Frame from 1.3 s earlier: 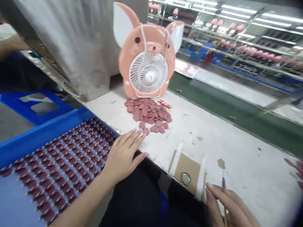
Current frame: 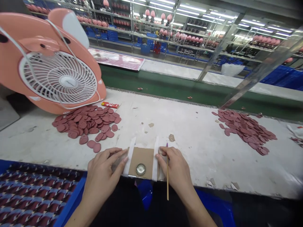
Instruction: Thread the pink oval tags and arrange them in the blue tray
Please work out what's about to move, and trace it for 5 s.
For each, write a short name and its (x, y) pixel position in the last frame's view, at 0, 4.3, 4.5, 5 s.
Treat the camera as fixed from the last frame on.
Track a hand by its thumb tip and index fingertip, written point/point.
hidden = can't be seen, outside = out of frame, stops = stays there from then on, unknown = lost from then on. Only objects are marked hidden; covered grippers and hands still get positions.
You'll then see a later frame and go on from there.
wooden stick with purple needle tip: (168, 172) (215, 180) (180, 173) (184, 171)
pink oval tag: (97, 148) (105, 164) (110, 166) (115, 172)
left hand: (123, 156)/(124, 150) (107, 161)/(109, 161) (110, 161)/(113, 157) (113, 169)/(120, 162)
right hand: (160, 155)/(161, 150) (180, 163)/(168, 156) (153, 169)/(147, 170) (159, 168)/(149, 171)

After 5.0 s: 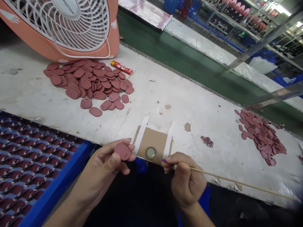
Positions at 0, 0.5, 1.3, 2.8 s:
wooden stick with purple needle tip: (225, 178) (221, 226) (224, 182) (215, 170)
pink oval tag: (123, 151) (150, 179) (136, 166) (139, 167)
left hand: (124, 150)/(129, 142) (149, 182)/(156, 168) (137, 167)/(143, 157) (140, 168)/(145, 157)
right hand: (182, 162)/(167, 161) outside/(172, 205) (179, 164)/(165, 163) (173, 157)/(163, 157)

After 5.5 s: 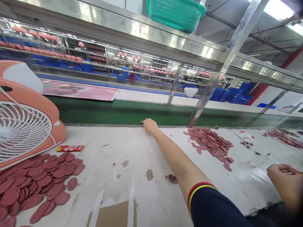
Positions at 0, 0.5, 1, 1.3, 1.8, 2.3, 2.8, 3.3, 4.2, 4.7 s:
small dark red and white figurine: (143, 122) (151, 122) outside outside outside outside outside outside outside outside
right hand: (144, 121)/(147, 118) (144, 118)/(145, 119) outside outside outside outside outside outside outside outside

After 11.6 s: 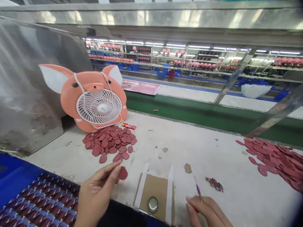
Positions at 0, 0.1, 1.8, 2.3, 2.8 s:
wooden stick with purple needle tip: hidden (199, 216) hidden hidden outside
pink oval tag: (122, 173) (134, 180) hidden (143, 226) (149, 225)
left hand: (120, 168)/(120, 164) (130, 173)/(130, 169) unknown

